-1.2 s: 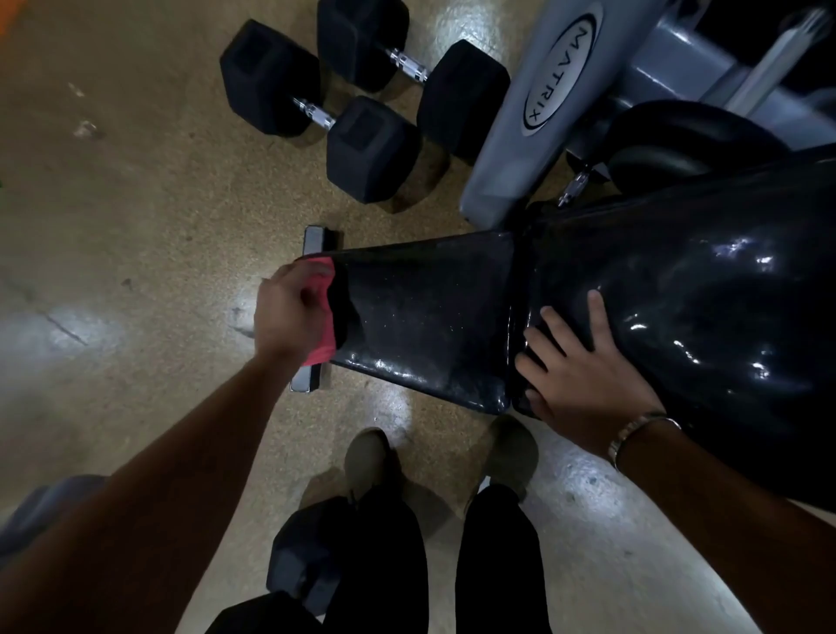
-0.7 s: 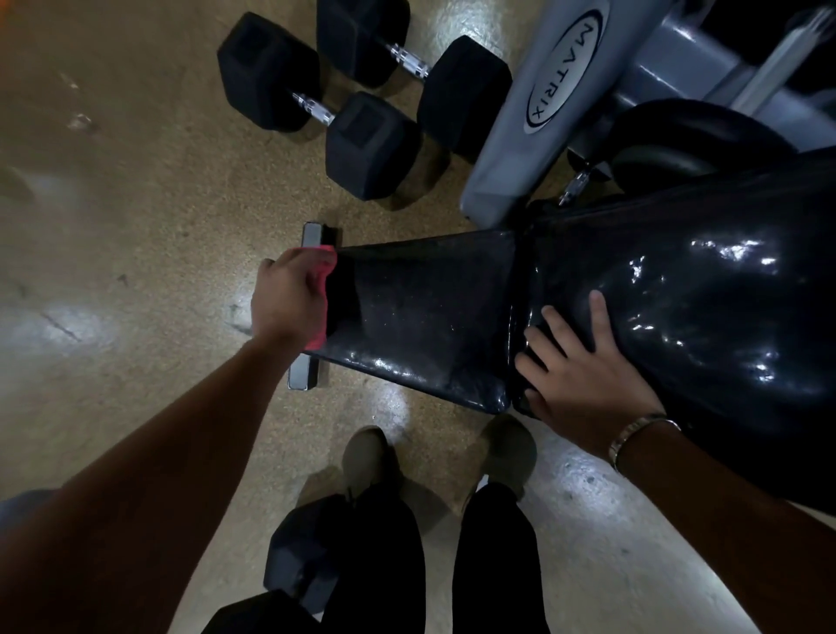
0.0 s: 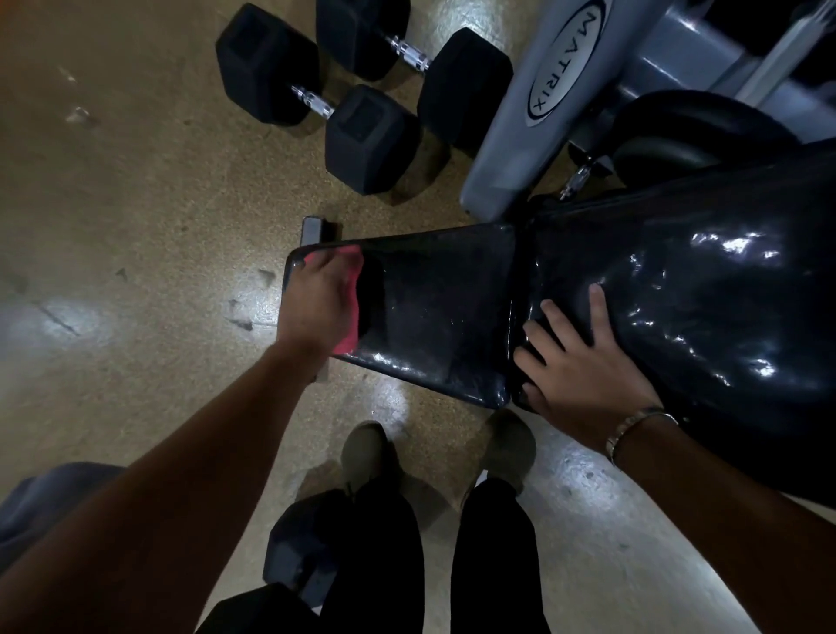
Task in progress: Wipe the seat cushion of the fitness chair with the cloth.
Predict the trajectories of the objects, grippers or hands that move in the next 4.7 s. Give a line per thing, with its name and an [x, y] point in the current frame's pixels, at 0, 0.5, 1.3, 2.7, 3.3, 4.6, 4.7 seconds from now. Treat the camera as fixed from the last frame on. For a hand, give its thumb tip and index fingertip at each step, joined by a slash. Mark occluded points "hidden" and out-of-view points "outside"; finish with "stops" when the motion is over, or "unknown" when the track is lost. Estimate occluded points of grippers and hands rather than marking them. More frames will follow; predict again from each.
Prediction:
red cloth: [345, 299] [349, 279] [373, 274] [406, 266] [426, 281] [469, 270] [489, 286]
left hand: [343, 270]/[355, 263] [344, 264]/[356, 246] [381, 301]/[375, 241] [428, 289]/[416, 231] [440, 289]/[440, 246] [490, 284]/[490, 251] [494, 306]/[507, 273]

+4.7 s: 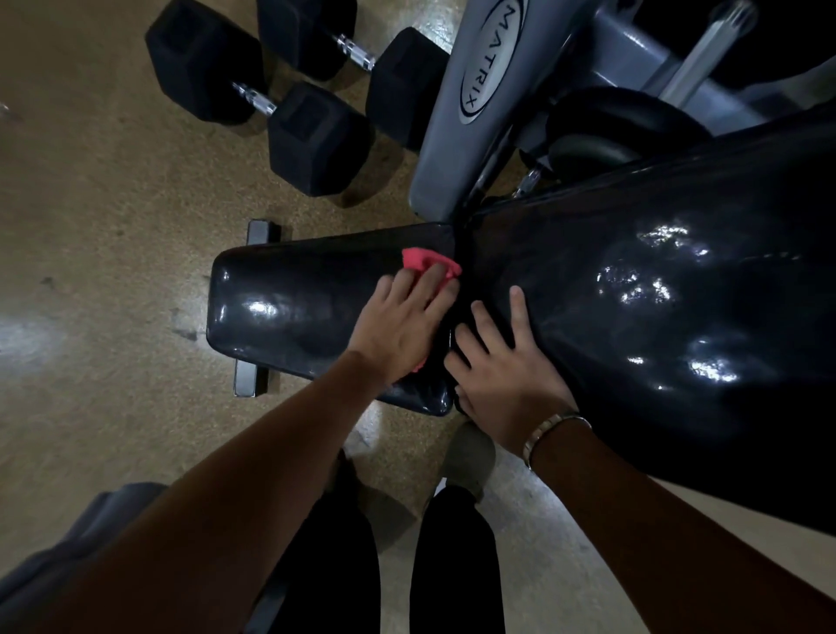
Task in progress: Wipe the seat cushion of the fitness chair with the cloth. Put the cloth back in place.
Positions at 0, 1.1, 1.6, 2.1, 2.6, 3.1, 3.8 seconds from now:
red cloth: [427, 288] [424, 360] [269, 332] [249, 281] hidden hidden hidden
left hand: [433, 309]/[445, 275] [423, 398]/[438, 372] [275, 335]/[268, 304] [236, 286]/[247, 246] unknown
right hand: [463, 377]/[467, 347] [461, 380]/[476, 372] [464, 379]/[475, 370] [443, 324]/[418, 312] unknown

